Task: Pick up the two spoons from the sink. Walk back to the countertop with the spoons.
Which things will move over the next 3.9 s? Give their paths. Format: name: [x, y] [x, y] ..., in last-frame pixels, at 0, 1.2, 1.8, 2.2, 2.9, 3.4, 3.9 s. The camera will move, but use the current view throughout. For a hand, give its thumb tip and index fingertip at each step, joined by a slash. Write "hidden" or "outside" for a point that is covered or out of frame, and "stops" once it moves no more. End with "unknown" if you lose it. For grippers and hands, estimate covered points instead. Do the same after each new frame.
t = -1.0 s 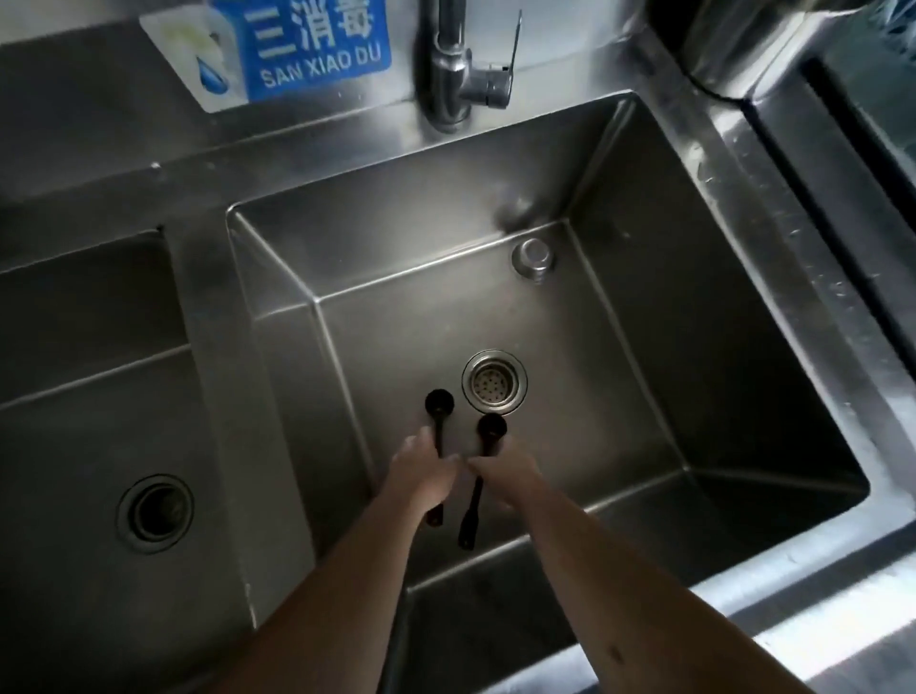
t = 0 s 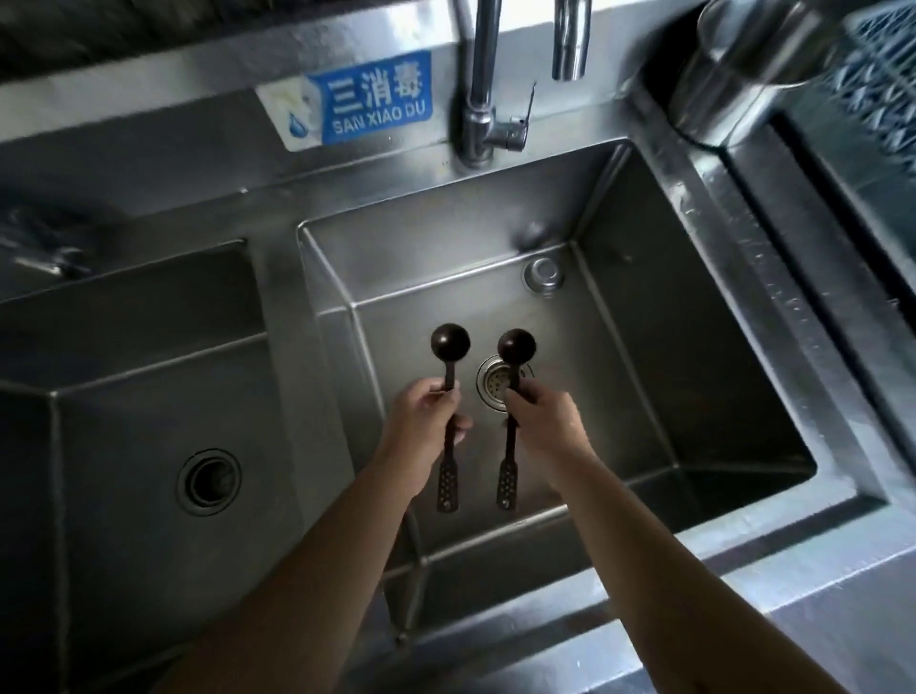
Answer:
dark brown long-handled spoon: [449, 418] [366, 656] outside hidden hidden hidden hidden
dark brown long-handled spoon: [512, 419] [475, 653] outside hidden hidden hidden hidden
left hand: [456, 389]/[461, 389] [390, 597]/[386, 595] outside unknown
right hand: [506, 393]/[504, 403] [477, 599]/[463, 605] outside unknown

